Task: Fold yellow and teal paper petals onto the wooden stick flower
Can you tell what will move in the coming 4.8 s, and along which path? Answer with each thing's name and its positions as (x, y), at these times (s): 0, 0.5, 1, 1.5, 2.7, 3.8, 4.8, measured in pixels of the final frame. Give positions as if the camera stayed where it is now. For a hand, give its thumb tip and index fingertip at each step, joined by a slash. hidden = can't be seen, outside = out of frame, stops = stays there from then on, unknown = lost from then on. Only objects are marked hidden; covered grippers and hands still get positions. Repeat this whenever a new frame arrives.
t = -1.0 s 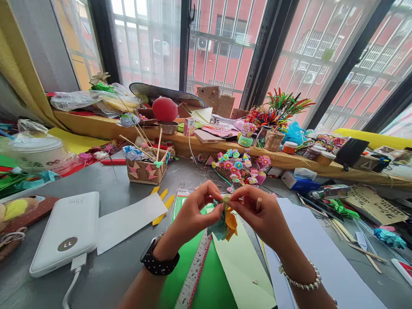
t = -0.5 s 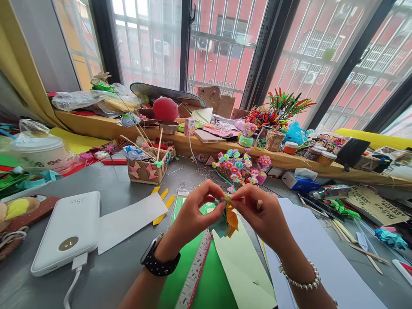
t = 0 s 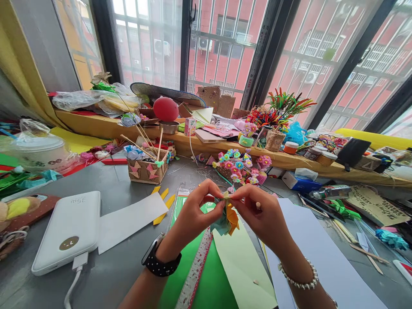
wooden stick: (259, 205) (259, 209) (257, 206) (257, 205) (257, 211) (251, 202) (252, 208)
left hand: (224, 201)/(221, 202) (226, 206)/(224, 198) (225, 205)/(225, 199) (226, 203)/(224, 198) (225, 199)/(223, 197) (228, 203)/(229, 196) (227, 199)/(225, 194)

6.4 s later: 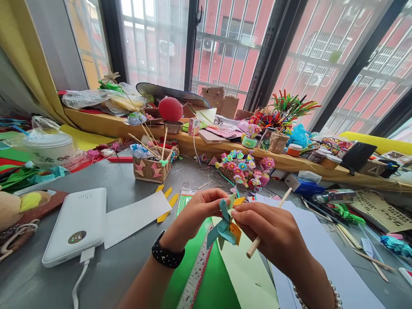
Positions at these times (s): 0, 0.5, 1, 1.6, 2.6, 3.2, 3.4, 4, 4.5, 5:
yellow, teal and green paper flower: (228, 223) (228, 221) (231, 215) (230, 211) (233, 210) (231, 211) (231, 210) (230, 209) stops
wooden stick: (270, 222) (275, 223) (278, 217) (279, 220) (282, 220) (284, 220) stops
left hand: (234, 202)/(230, 205) (232, 198)/(229, 203) (231, 200)/(231, 203) (230, 193)/(228, 197) (231, 198)/(232, 199) (230, 193)/(228, 196) (230, 192)/(229, 196) (229, 191)/(227, 195) (226, 189)/(227, 195) (225, 189)/(226, 195)
right hand: (239, 220)/(235, 224) (243, 221)/(233, 219) (243, 212)/(238, 208) (241, 216)/(236, 212) (246, 215)/(238, 209) (245, 216)/(239, 211) (244, 218)/(238, 213) (243, 220)/(237, 216) stops

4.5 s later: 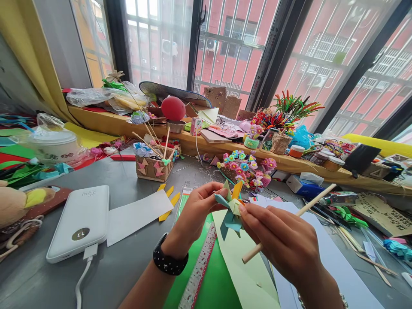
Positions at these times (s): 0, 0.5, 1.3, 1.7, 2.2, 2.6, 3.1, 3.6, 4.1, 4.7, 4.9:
yellow, teal and green paper flower: (232, 209) (232, 209) (231, 208) (232, 207) (235, 218) (237, 221) (236, 219) (236, 220) (235, 221) stops
wooden stick: (290, 222) (289, 223) (289, 224) (307, 243) (286, 226) (283, 222) (277, 221) (277, 224) (277, 223) (285, 223) (285, 224)
left hand: (229, 189)/(230, 195) (228, 189)/(229, 195) (228, 188)/(228, 195) (225, 187)/(224, 191) (231, 193)/(231, 201) (236, 200)/(235, 207) (235, 197)/(234, 203) (236, 197)/(235, 203) (238, 200)/(238, 205) (237, 198)/(234, 203) (236, 196)/(233, 203)
right hand: (247, 222)/(242, 216) (246, 222)/(242, 215) (248, 225)/(241, 217) (264, 212)/(260, 213) (252, 212)/(244, 204) (252, 212)/(245, 214) (251, 212)/(246, 215) (250, 215)/(243, 214) (249, 214)/(238, 209) stops

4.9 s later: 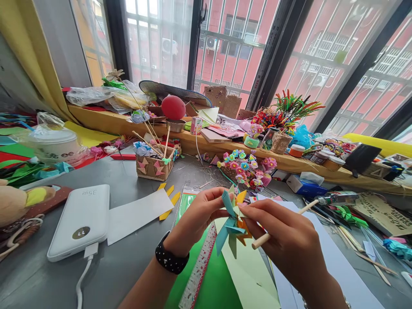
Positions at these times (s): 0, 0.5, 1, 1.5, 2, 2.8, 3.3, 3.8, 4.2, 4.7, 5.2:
yellow, teal and green paper flower: (234, 221) (233, 220) (239, 194) (248, 186) (245, 180) (241, 184) (240, 184) (241, 185) (243, 186) (246, 186) (248, 183)
wooden stick: (286, 223) (286, 224) (289, 207) (290, 205) (281, 215) (276, 209) (283, 219) (287, 221) (285, 213) (276, 206) (282, 203)
left hand: (236, 195)/(233, 202) (236, 195)/(231, 202) (232, 195)/(230, 194) (242, 208)/(240, 193) (242, 210)/(236, 186) (240, 202)/(237, 189) (241, 204)/(237, 189) (241, 206)/(238, 192) (243, 207)/(238, 193) (245, 205)/(238, 193) (243, 205)/(236, 186)
right hand: (248, 216)/(241, 210) (251, 216)/(240, 211) (262, 198)/(256, 201) (260, 195)/(258, 201) (257, 198)/(251, 197) (252, 198)/(248, 197) (252, 203)/(250, 203) (256, 205)/(250, 206) (255, 201)/(250, 200) (258, 195)/(253, 197) (258, 191)/(255, 194)

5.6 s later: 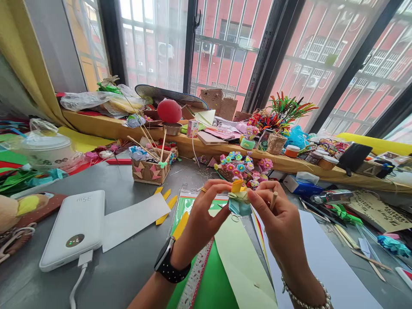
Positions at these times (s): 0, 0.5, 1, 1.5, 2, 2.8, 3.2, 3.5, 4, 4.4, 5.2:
yellow, teal and green paper flower: (239, 198) (236, 214) (234, 221) (232, 222) (231, 224) (229, 225) (230, 224) (230, 223) (226, 225) (228, 218) (231, 220)
wooden stick: (274, 201) (280, 202) (271, 217) (268, 212) (267, 215) (269, 220) (269, 221) (275, 220) (273, 228) (275, 226) (286, 233)
left hand: (234, 205)/(236, 192) (236, 207)/(244, 205) (236, 214)/(248, 209) (239, 209)/(246, 222) (237, 212)/(242, 220) (236, 212)/(244, 216) (237, 212)/(244, 215) (236, 215)/(240, 215) (219, 200)/(234, 204) (228, 205)/(232, 197) (232, 202)/(235, 196)
right hand: (249, 193)/(246, 202) (250, 199)/(247, 189) (248, 210)/(236, 202) (246, 211)/(238, 209) (247, 214)/(238, 213) (250, 215)/(235, 213) (252, 213)/(237, 213) (241, 215)/(235, 216) (238, 224)/(233, 224) (243, 220)/(233, 218) (248, 232)/(239, 221)

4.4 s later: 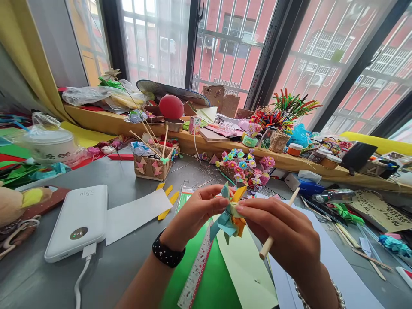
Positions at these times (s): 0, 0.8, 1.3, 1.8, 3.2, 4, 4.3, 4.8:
yellow, teal and green paper flower: (231, 214) (234, 215) (233, 215) (233, 213) (228, 200) (229, 212) (230, 215) (236, 204)
wooden stick: (280, 222) (291, 230) (288, 227) (287, 224) (281, 218) (278, 218) (275, 216) (276, 205)
left hand: (232, 201)/(235, 194) (235, 198)/(238, 192) (233, 196)/(236, 193) (233, 194)/(235, 193) (223, 185)/(226, 182) (230, 194)/(236, 202) (235, 198)/(241, 200) (228, 210)/(244, 185)
right hand: (247, 216)/(237, 214) (252, 228)/(243, 217) (250, 226)/(242, 216) (251, 225)/(241, 215) (248, 206)/(245, 198) (250, 205)/(247, 207) (245, 210)/(241, 197) (254, 198)/(254, 208)

